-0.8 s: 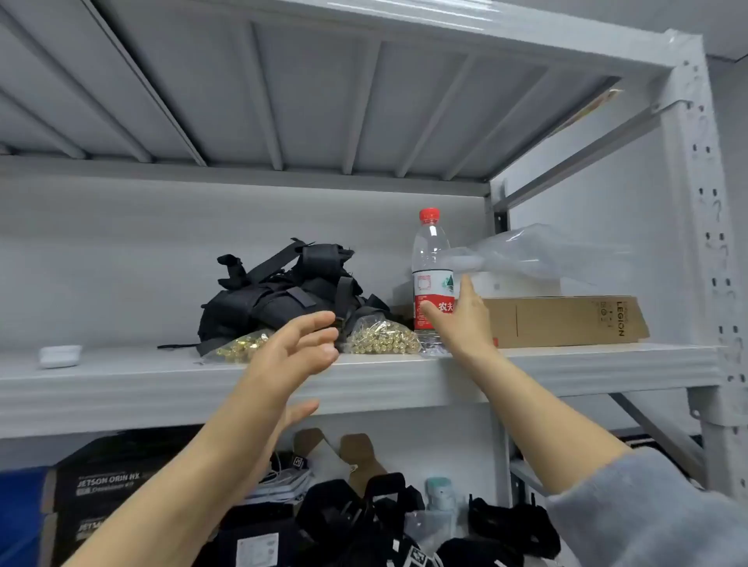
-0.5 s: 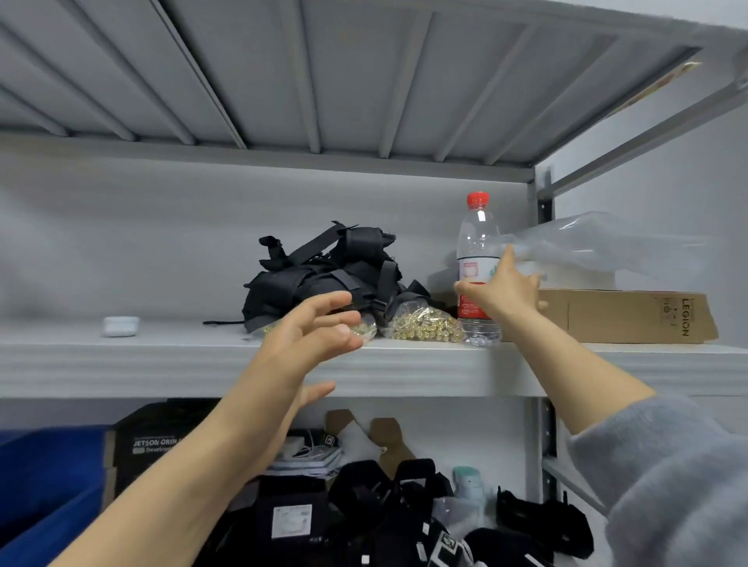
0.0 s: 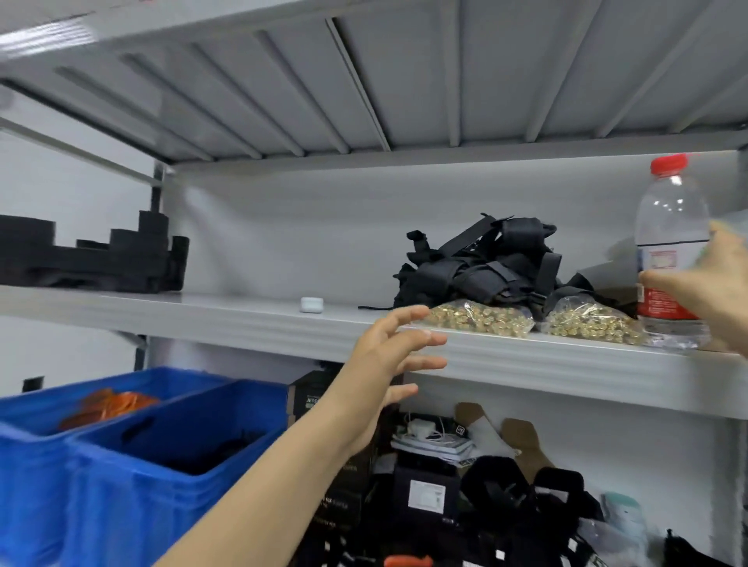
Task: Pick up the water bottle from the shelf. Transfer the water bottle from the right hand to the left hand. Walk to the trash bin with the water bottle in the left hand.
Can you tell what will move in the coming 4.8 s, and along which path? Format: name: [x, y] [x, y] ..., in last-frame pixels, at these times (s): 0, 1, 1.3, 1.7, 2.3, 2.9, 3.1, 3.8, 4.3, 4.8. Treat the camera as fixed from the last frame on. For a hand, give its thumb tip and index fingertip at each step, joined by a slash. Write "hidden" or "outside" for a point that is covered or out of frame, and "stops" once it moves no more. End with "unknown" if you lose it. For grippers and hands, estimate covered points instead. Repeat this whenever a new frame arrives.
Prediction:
clear water bottle with red cap: [672, 255] [660, 307] [564, 369] [393, 401] [152, 408] [117, 391] [123, 386] [108, 383] outside outside
small white earbud case: [311, 304] [311, 304] [311, 304] [311, 304] [311, 304] [305, 305] [312, 290] [294, 312] hidden hidden
left hand: [436, 337]/[439, 310] [608, 381]/[571, 334] [549, 437]/[544, 400] [404, 456]/[394, 409] [153, 455]/[147, 415] [118, 442]/[107, 399] [124, 436]/[115, 391] [111, 433]/[103, 399] outside outside
right hand: [628, 278]/[677, 245] [638, 343]/[690, 247] [540, 404]/[589, 294] [371, 430]/[417, 323] [238, 317]/[251, 284] [308, 306]/[299, 306] [318, 300]/[304, 264] [274, 292]/[282, 258] outside/[12, 496] outside

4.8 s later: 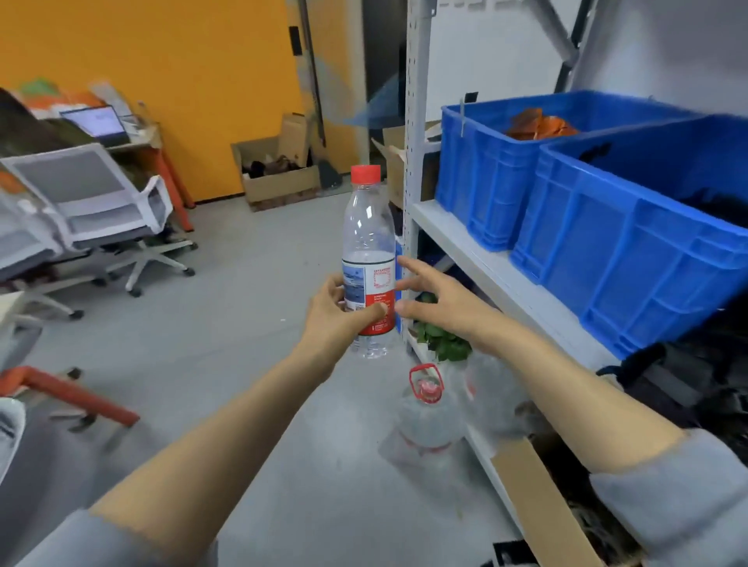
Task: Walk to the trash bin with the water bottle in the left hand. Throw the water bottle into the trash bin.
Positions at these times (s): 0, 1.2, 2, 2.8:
clear water bottle with red cap: [368, 263] [322, 176] [376, 161] [414, 206]
left hand: [384, 305]/[362, 275] [303, 183]/[301, 185] [346, 143]/[347, 145] [395, 180]/[398, 181]
right hand: [384, 303]/[392, 255] [314, 180]/[324, 174] [369, 162]/[379, 161] [408, 204]/[417, 209]

